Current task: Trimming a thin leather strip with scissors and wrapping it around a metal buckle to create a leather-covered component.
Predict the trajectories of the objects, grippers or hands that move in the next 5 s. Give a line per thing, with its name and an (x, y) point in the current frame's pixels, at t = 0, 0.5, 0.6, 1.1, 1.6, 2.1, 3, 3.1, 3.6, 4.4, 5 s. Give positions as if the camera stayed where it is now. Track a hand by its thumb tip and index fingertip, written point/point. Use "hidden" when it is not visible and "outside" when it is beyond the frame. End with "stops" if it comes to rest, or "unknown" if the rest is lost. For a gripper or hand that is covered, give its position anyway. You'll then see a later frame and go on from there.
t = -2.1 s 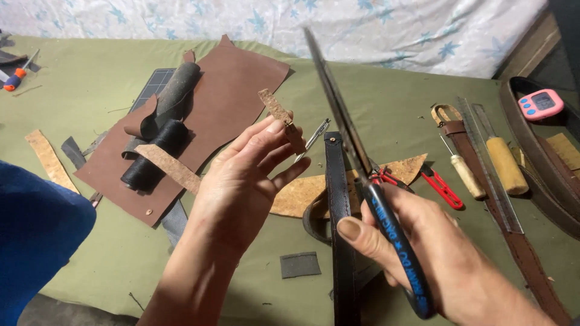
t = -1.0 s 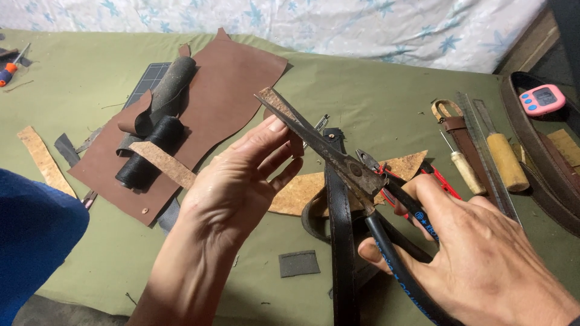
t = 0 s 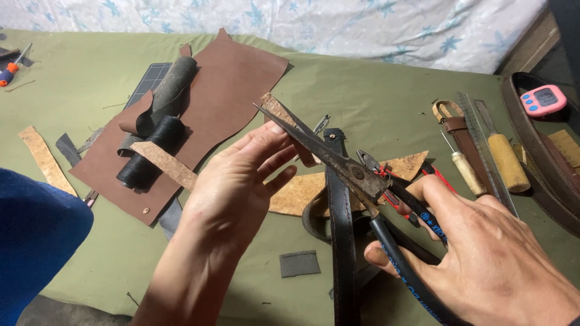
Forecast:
large black-handled scissors: (366, 181) (399, 170) (394, 176) (355, 204) (351, 197) (370, 186) (374, 191) (377, 193) (379, 201) (379, 221) (379, 222)
thin leather strip with metal buckle: (293, 127) (287, 126) (288, 126) (289, 128) (283, 129) (290, 127) (297, 137) (299, 140) (311, 144) (319, 150) (321, 155)
left hand: (283, 125)/(293, 125) (275, 123)/(275, 125) (277, 123)/(280, 123) (280, 124)/(281, 127) (271, 121)/(276, 117) (279, 120)/(284, 119) (285, 131)/(286, 137) (288, 132)/(287, 139) (298, 137)/(305, 138) (314, 141)/(320, 147) (313, 149)/(321, 153)
right hand: (373, 251)/(407, 222) (413, 211)/(396, 236) (409, 219)/(393, 243) (343, 244)/(377, 256) (348, 249)/(383, 245) (376, 252)/(401, 231) (384, 255)/(418, 234) (387, 255)/(423, 240) (387, 261)/(417, 251) (396, 261)/(384, 276) (386, 271)/(400, 277)

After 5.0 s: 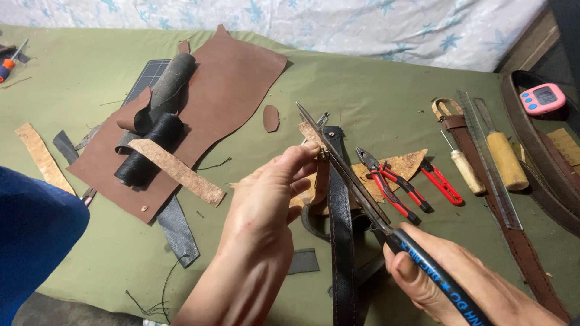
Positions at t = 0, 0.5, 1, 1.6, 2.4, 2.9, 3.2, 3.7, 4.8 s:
large black-handled scissors: (379, 220) (386, 221) (385, 221) (388, 227) (380, 234) (385, 238) (384, 240) (385, 243) (381, 241)
thin leather strip with metal buckle: (322, 152) (324, 157) (322, 159) (323, 158) (319, 163) (320, 166) (321, 165) (323, 166) (329, 175)
left hand: (314, 146)/(321, 150) (313, 150)/(323, 154) (311, 153)/(319, 158) (311, 152)/(319, 157) (302, 149)/(312, 161) (302, 152)/(313, 162) (304, 150)/(317, 157) (305, 148)/(309, 162) (309, 155)/(319, 165)
right hand: (385, 268)/(400, 274) (385, 275)/(427, 278) (386, 275)/(431, 276) (385, 276)/(430, 284) (373, 283)/(405, 294) (379, 281)/(421, 293) (383, 285)/(420, 296) (382, 285)/(419, 298) (378, 289)/(411, 303)

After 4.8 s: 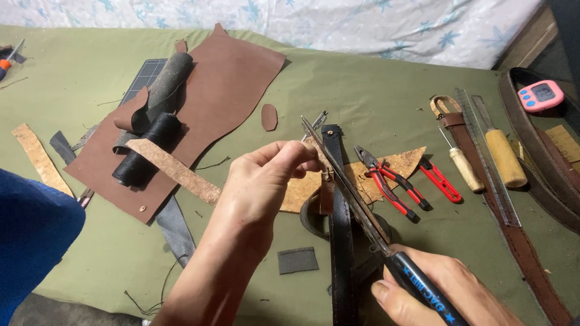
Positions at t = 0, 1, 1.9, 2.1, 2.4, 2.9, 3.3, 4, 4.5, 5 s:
large black-handled scissors: (379, 239) (382, 240) (460, 162) (457, 157) (434, 158) (389, 116) (428, 56) (420, 52) (383, 34) (378, 40)
thin leather strip with metal buckle: (326, 173) (332, 181) (316, 150) (316, 145) (311, 151) (306, 144) (319, 138) (325, 142) (321, 142) (320, 157)
left hand: (306, 153)/(317, 163) (316, 157)/(320, 172) (288, 134)/(297, 140) (288, 129)/(286, 135) (287, 133)/(287, 135) (282, 142)/(275, 139) (314, 157)/(303, 146) (328, 157)/(312, 132) (327, 147)/(334, 127) (321, 143)/(326, 134)
right hand: (377, 287)/(410, 301) (378, 285)/(410, 296) (437, 199)/(465, 221) (434, 193)/(451, 216) (411, 201)/(425, 214) (336, 189)/(348, 195) (338, 128)/(365, 124) (339, 134)/(359, 125) (330, 137)/(347, 122) (326, 138)/(346, 132)

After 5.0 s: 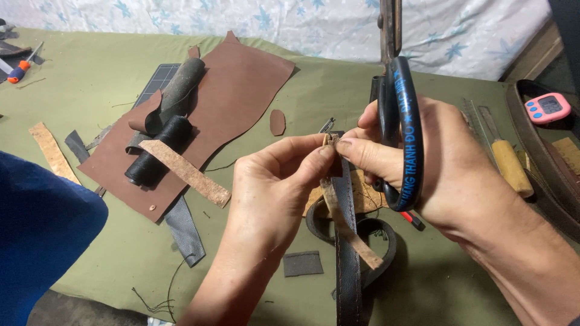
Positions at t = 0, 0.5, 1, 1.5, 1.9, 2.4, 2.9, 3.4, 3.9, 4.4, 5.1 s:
large black-handled scissors: (390, 53) (372, 172) (359, 215) (363, 227) (360, 228) (363, 221) (370, 224) (371, 226) (372, 227) (371, 229) (371, 233)
thin leather strip with metal buckle: (330, 163) (295, 156) (297, 154) (303, 148) (308, 150) (310, 156) (306, 155) (305, 153) (296, 166) (296, 169) (293, 171)
left hand: (332, 149)/(336, 141) (289, 127)/(295, 127) (290, 122)/(296, 125) (301, 132)/(297, 133) (307, 133)/(300, 135) (310, 130)/(307, 135) (312, 131)/(309, 137) (311, 130)/(308, 134) (311, 131)/(305, 130) (315, 139)/(307, 132) (313, 141)/(305, 131)
right hand: (336, 145)/(356, 139) (381, 183)/(370, 212) (353, 258)/(378, 251) (373, 258)/(361, 282) (372, 260)/(357, 282) (370, 251)/(370, 290) (367, 264)/(402, 288) (366, 267)/(405, 287) (328, 266)/(373, 297) (328, 269)/(377, 303) (330, 258)/(382, 297)

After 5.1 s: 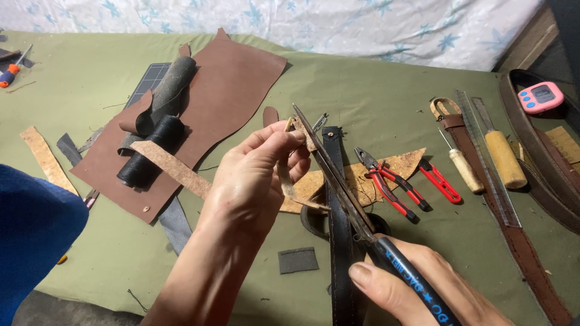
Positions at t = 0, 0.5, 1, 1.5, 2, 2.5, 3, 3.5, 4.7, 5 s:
thin leather strip with metal buckle: (285, 167) (283, 168) (283, 170) (290, 176) (287, 179) (288, 179) (290, 185) (288, 190) (283, 192) (282, 194)
left hand: (304, 135)/(295, 126) (303, 137)/(296, 131) (305, 140)/(297, 134) (313, 148)/(313, 140) (309, 152)/(306, 152) (304, 148)/(305, 152) (315, 161)/(310, 157) (312, 163)/(310, 162) (309, 165)/(306, 163) (306, 164)/(304, 166)

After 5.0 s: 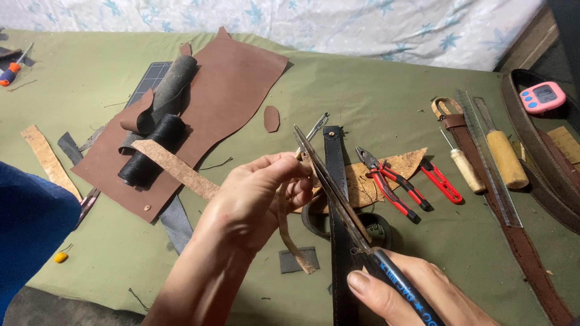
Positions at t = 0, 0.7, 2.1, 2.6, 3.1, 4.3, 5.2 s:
large black-handled scissors: (360, 236) (358, 240) (483, 148) (484, 148) (485, 150) (478, 158) (478, 158)
thin leather strip with metal buckle: (283, 194) (280, 194) (276, 186) (273, 187) (275, 188) (282, 157) (280, 169)
left hand: (306, 164)/(304, 166) (306, 172)/(301, 172) (286, 162)/(288, 143) (286, 164)/(287, 146) (287, 165)/(286, 147) (290, 132)/(297, 102) (286, 139)/(289, 131)
right hand: (326, 273)/(350, 299) (347, 275)/(378, 299) (466, 171)/(499, 188) (476, 173)/(510, 188) (485, 177)/(519, 178) (328, 125)/(323, 148) (318, 134)/(313, 153)

